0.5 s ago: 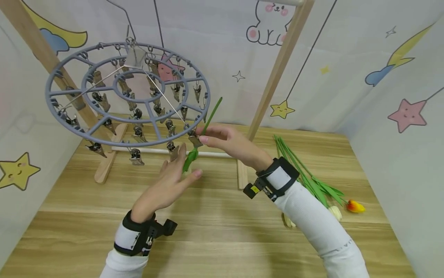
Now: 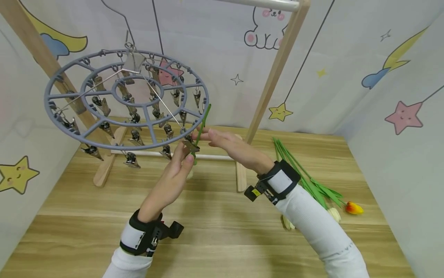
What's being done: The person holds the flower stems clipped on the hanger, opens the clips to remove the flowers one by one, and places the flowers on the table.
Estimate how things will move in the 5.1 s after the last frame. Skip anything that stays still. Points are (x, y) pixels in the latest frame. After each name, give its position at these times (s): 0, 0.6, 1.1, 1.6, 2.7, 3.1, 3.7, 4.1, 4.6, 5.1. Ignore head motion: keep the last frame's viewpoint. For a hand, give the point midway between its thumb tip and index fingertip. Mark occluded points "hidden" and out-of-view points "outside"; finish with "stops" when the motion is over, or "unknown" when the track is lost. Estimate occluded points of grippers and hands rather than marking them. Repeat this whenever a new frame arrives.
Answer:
left hand: (185, 143) (179, 135) (191, 134) (184, 137) (193, 141) (191, 140) (193, 137) (192, 138) (191, 139) (189, 141)
right hand: (197, 134) (203, 123) (223, 110) (227, 107) (214, 116) (209, 126) (210, 125) (209, 123) (205, 124) (202, 128)

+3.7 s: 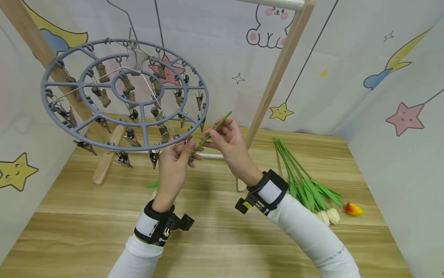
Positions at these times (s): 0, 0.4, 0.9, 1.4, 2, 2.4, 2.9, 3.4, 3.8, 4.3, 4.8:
white tulip with green stem: (192, 153) (192, 154) (190, 156) (190, 154) (197, 154) (207, 149) (230, 141) (265, 134) (289, 134) (319, 130) (341, 132)
right hand: (210, 128) (209, 125) (205, 126) (202, 130) (204, 129) (215, 123) (244, 113) (284, 104) (309, 100) (337, 93) (350, 95)

